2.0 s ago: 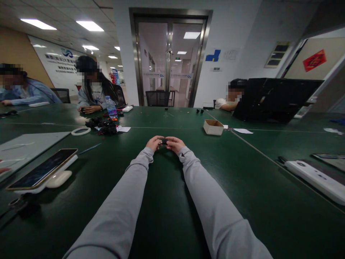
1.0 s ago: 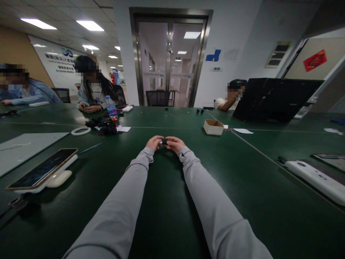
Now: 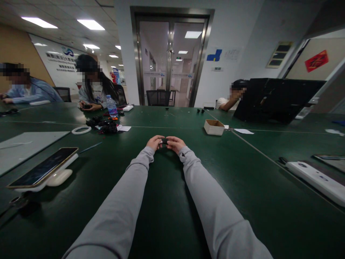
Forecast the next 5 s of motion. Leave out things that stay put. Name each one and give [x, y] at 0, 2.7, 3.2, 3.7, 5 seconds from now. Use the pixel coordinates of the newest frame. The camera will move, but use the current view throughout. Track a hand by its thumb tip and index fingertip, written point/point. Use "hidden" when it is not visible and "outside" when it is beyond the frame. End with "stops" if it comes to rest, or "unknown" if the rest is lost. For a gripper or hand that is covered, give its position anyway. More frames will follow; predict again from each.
black binder clip: [164, 142] [295, 203] [301, 202] stops
black binder clip: [27, 207] [74, 178] [148, 144] [164, 140] [164, 140]
left hand: [161, 140]/[164, 138] [78, 180]/[79, 177] [150, 146]/[149, 142] [165, 139]/[164, 136] [162, 135]/[162, 140]
right hand: [166, 143]/[167, 138] [296, 199]/[291, 195] unknown

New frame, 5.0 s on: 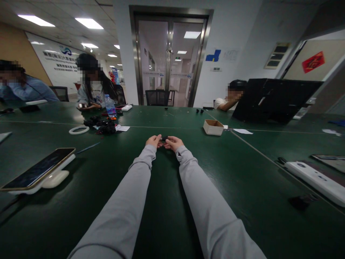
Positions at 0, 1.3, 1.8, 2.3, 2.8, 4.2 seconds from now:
left hand: [161, 135]/[161, 141] [163, 137]/[163, 135] stops

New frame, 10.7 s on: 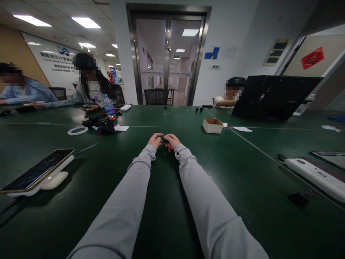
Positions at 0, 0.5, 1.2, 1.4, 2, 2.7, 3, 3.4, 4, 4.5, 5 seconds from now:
left hand: [160, 139]/[163, 135] [162, 136]/[162, 142] [162, 136]/[164, 136] stops

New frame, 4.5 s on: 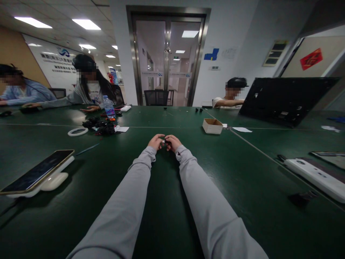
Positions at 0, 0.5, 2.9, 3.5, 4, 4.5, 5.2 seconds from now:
black binder clip: [300, 199] [300, 199] [215, 161] [174, 142] [173, 142] [172, 141] [166, 140]
black binder clip: [164, 142] [164, 143] hidden hidden hidden hidden [19, 224]
right hand: [166, 139]/[166, 138] [165, 139]/[166, 138] [208, 164]/[206, 160] [171, 144]/[171, 142] [168, 146]/[170, 143] [168, 143]/[169, 140] [166, 143]/[165, 138]

